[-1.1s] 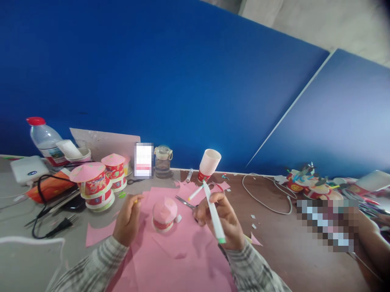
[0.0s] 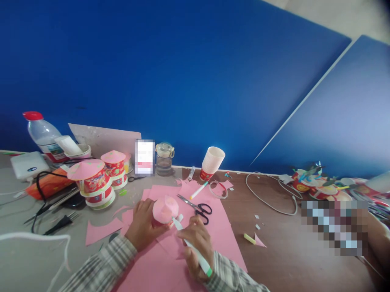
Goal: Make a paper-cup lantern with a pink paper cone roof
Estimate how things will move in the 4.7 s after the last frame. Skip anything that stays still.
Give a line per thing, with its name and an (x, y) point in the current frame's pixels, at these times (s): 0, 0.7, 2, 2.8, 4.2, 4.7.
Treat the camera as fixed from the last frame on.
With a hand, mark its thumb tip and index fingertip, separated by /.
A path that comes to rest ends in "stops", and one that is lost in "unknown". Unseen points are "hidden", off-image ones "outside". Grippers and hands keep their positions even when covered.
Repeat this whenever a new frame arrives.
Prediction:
white marker with green end: (193, 247) (189, 243) (191, 242) (192, 240) (188, 245) (184, 249)
right hand: (187, 250)/(177, 237) (180, 242)/(172, 233) (184, 238)/(176, 231) (185, 237)/(176, 230) (179, 244)/(172, 235) (174, 249)/(167, 237)

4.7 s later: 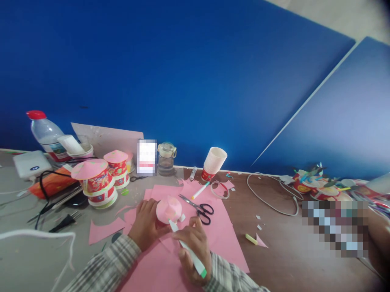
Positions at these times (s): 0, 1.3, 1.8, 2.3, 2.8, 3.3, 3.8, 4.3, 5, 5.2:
white marker with green end: (188, 249) (187, 249) (190, 248) (187, 249) (187, 248) (185, 249) (188, 248) (189, 246) (198, 237) (198, 231)
right hand: (178, 249)/(170, 237) (179, 250)/(171, 236) (182, 247)/(172, 233) (179, 248)/(171, 236) (178, 248)/(170, 234) (176, 248)/(169, 237) (179, 247)/(171, 236) (180, 243)/(172, 234) (195, 238)/(185, 226) unknown

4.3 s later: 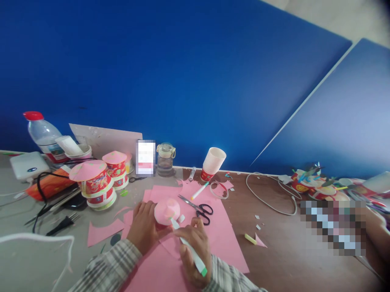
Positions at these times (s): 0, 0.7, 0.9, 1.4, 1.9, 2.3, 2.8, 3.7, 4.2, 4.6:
white marker with green end: (189, 247) (197, 238) (197, 232) (197, 220) (195, 214) (194, 216) (191, 215) (190, 251) (188, 246) (189, 245)
left hand: (169, 224)/(162, 212) (172, 228)/(165, 212) (170, 227)/(168, 206) (169, 238)/(165, 204) (165, 226)/(167, 215) (171, 231)/(167, 217) (172, 227)/(170, 221) (171, 228)/(165, 216) (171, 228)/(164, 215) (169, 225)/(164, 215)
right hand: (179, 244)/(172, 235) (195, 239)/(185, 227) unknown

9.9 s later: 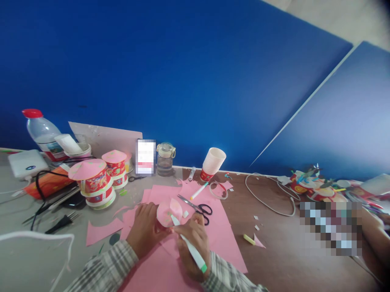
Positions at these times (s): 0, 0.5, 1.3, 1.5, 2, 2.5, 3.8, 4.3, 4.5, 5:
white marker with green end: (189, 243) (187, 242) (187, 243) (187, 243) (189, 243) (188, 242) (191, 244) (193, 243) (193, 243) (194, 231)
right hand: (179, 238)/(171, 229) (178, 236)/(171, 228) (177, 237)/(170, 229) (177, 237)/(170, 229) (180, 236)/(172, 230) (178, 238)/(171, 230) (183, 239)/(174, 231) (185, 237)/(177, 231) (185, 238)/(176, 233) (187, 233)/(186, 217)

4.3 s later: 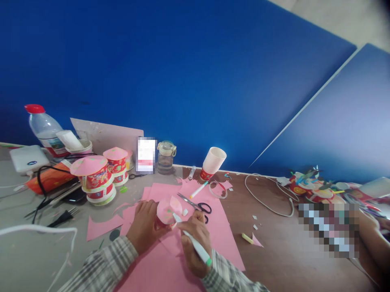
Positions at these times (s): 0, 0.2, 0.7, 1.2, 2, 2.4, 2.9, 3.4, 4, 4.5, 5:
white marker with green end: (193, 240) (192, 240) (194, 229) (189, 244) (188, 243) (191, 225) (197, 220) (196, 214) (193, 220) (198, 242) (195, 237)
right hand: (184, 234)/(177, 229) (184, 235)/(176, 230) (186, 230)/(186, 215) (180, 240)/(173, 233) (181, 239)/(173, 231) (185, 227)/(187, 211) (190, 222)/(192, 206) (189, 215)/(193, 199) (186, 225)/(191, 206) (195, 244)/(181, 232) (191, 236)/(180, 227)

